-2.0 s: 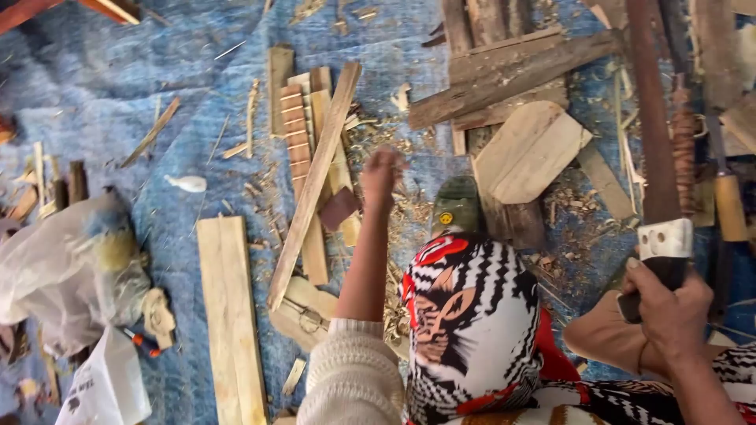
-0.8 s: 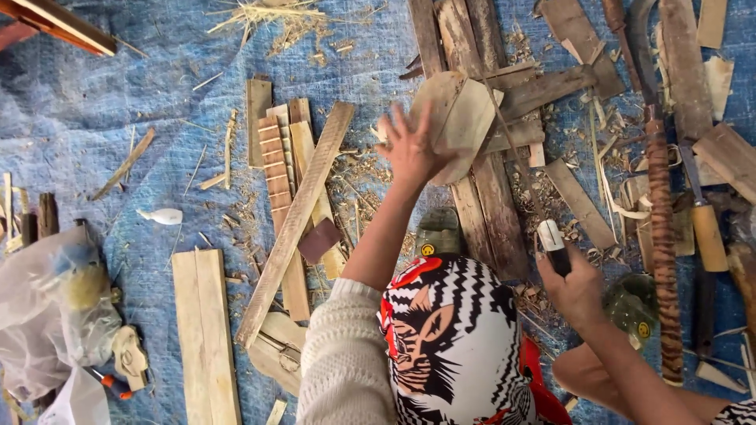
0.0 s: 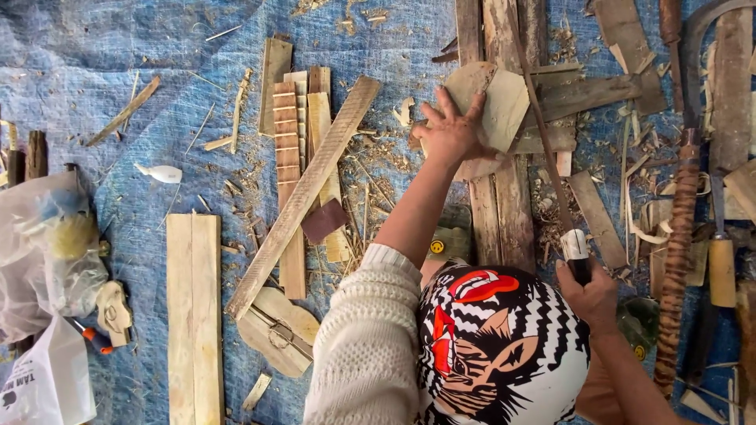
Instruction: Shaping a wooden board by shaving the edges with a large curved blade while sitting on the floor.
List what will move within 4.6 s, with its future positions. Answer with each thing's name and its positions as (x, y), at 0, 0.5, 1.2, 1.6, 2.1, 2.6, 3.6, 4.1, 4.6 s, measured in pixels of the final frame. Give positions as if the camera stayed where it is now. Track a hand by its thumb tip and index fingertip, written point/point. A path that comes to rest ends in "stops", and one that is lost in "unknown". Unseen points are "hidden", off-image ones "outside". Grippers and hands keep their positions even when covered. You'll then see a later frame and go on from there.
hand saw with black handle: (548, 153) (539, 133) (534, 124) (534, 123) (529, 109) (534, 146) (535, 166) (523, 95) (534, 182)
right hand: (562, 262)/(570, 266) (548, 235)/(556, 243) (543, 226)/(548, 228) (539, 220)/(550, 216) (537, 204)/(543, 218) (538, 249)/(546, 242) (536, 264)/(551, 253) (525, 182)/(532, 176) (533, 282)/(550, 268)

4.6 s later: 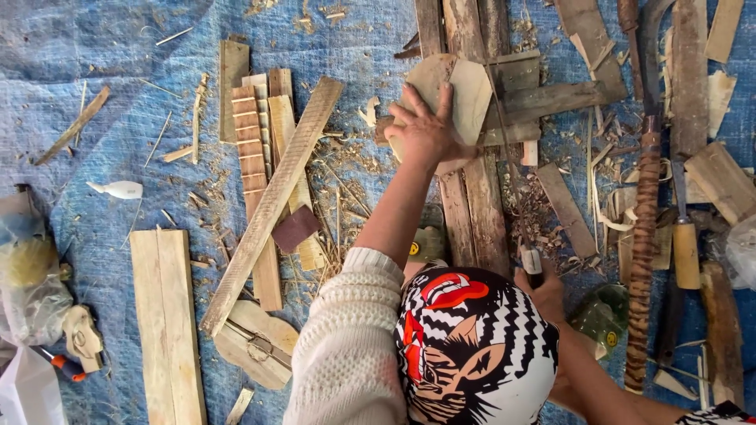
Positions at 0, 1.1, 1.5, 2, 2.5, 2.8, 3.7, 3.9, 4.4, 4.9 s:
hand saw with black handle: (512, 171) (518, 179) (511, 127) (501, 88) (503, 91) (510, 121) (505, 113) (512, 164) (567, 139) (556, 128)
right hand: (514, 272)/(530, 257) (524, 282)/(539, 265) (510, 219)/(534, 202) (503, 172)/(527, 152) (505, 179)/(516, 162) (508, 219)/(515, 208) (510, 209)/(521, 187) (519, 259)/(529, 233) (565, 233)/(583, 206) (540, 223)/(571, 189)

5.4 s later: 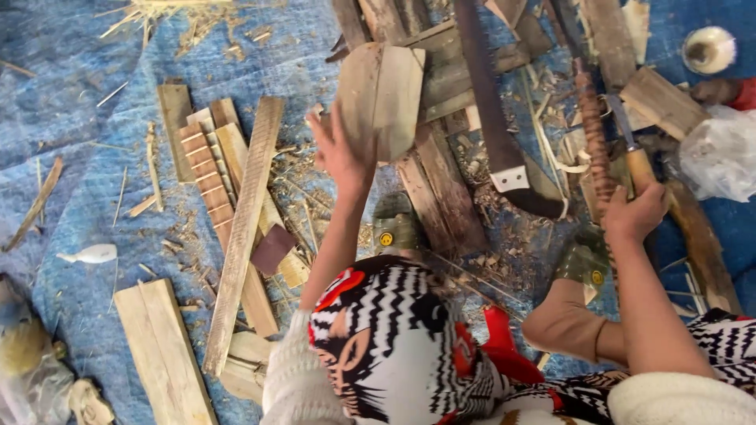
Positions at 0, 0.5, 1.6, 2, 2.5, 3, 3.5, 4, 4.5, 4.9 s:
rounded wooden board: (380, 102) (383, 121) (383, 121) (383, 121) (382, 115) (382, 117) (316, 138) (304, 156) (374, 217) (363, 196)
long-handled curved blade: (586, 89) (584, 84) (414, 218) (423, 210) (608, 188) (607, 177) (576, 153) (502, 183) (495, 233) (492, 230)
left hand: (377, 133)/(335, 104) (391, 227)/(385, 215) (437, 219)/(437, 221) (445, 235)/(443, 254) (361, 130)/(327, 116) (366, 111)/(345, 109) (282, 115)/(274, 87) (263, 133)/(248, 94) (350, 158)/(330, 120) (335, 134)/(318, 108)
right hand: (624, 187)/(642, 188) (596, 198)/(616, 188) (482, 225)/(476, 210) (410, 234)/(415, 202) (593, 207)/(594, 203) (601, 213)/(589, 188) (586, 116)/(543, 148) (456, 86)/(428, 8) (424, 161)/(420, 38) (426, 152)/(421, 41)

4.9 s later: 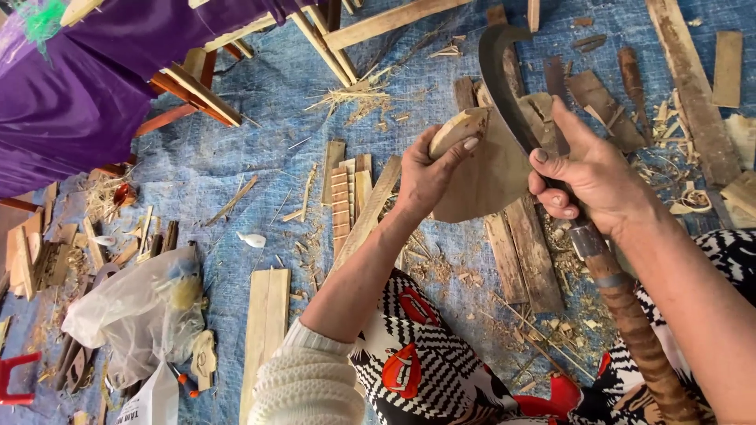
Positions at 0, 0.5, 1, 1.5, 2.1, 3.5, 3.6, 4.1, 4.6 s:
rounded wooden board: (490, 159) (501, 160) (499, 157) (499, 151) (510, 153) (497, 123) (492, 125) (475, 120) (458, 116)
long-handled curved blade: (587, 240) (598, 226) (592, 229) (594, 230) (592, 222) (594, 249) (588, 252) stops
left hand: (470, 147)/(461, 133) (488, 157)/(478, 132) (482, 147)/(471, 139) (486, 141)/(473, 131) (493, 149)/(482, 133) (487, 140)/(480, 117) (490, 143)/(484, 121) (481, 142)/(486, 121) (488, 134)/(490, 119)
right hand: (539, 158)/(548, 97) (557, 136)/(548, 107) (550, 143)/(552, 97) (550, 144)/(556, 91) (554, 135)/(553, 106) (536, 163)/(538, 104) (528, 170)/(530, 108) (523, 169)/(522, 114) (522, 164)/(515, 119)

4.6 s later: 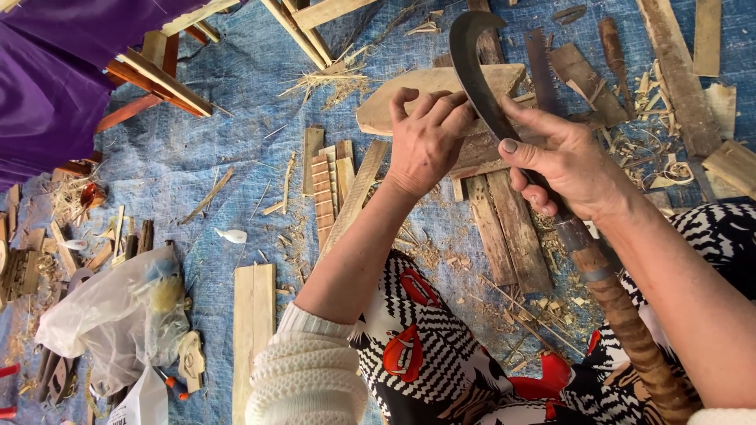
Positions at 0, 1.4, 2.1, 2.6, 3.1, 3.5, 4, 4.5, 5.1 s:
rounded wooden board: (439, 99) (478, 61) (492, 61) (461, 68) (459, 71) (467, 68) (459, 57) (469, 68) (458, 72)
long-handled curved blade: (573, 234) (598, 225) (609, 234) (585, 251) (587, 240) (605, 226) (587, 236) (615, 208) (587, 240)
left hand: (472, 118)/(473, 102) (488, 101)/(493, 83) (466, 93)/(483, 100) (450, 93)/(465, 105) (452, 99)/(466, 104) (462, 99)/(467, 106) (451, 83)/(462, 101) (466, 101)/(470, 112) (450, 88)/(464, 104)
right hand: (507, 148)/(498, 101) (557, 112)/(565, 124) (559, 129)/(554, 129) (511, 166)/(527, 94) (520, 148)/(524, 92) (547, 129)/(550, 74) (521, 143)/(523, 89) (560, 106)/(564, 87) (520, 149)/(521, 90)

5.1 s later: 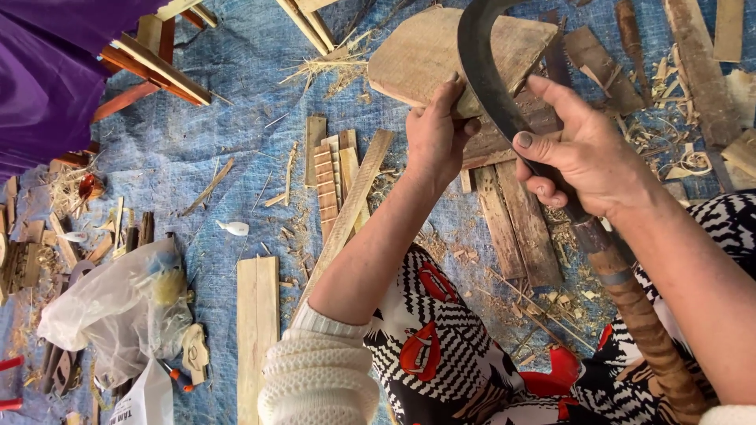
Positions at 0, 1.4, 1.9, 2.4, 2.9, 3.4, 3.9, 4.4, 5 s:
rounded wooden board: (458, 61) (461, 69) (466, 65) (468, 61) (472, 74) (486, 59) stops
long-handled curved blade: (592, 234) (597, 222) (591, 234) (604, 224) (610, 215) (600, 233) (603, 225) (605, 220) (598, 223)
left hand: (450, 78)/(464, 95) (458, 91)/(463, 104) (457, 86)/(471, 91) (466, 85)/(470, 95) (469, 93)/(474, 103) (479, 80)/(488, 94) (481, 85)/(489, 98) (493, 89)/(495, 103) (479, 90)/(482, 105)
right hand: (524, 141)/(524, 80) (537, 122)/(530, 79) (526, 137)/(531, 76) (542, 122)/(546, 66) (555, 111)/(544, 79) (541, 129)/(527, 114) (544, 117)/(532, 109) (550, 113)/(549, 117) (541, 113)/(534, 110)

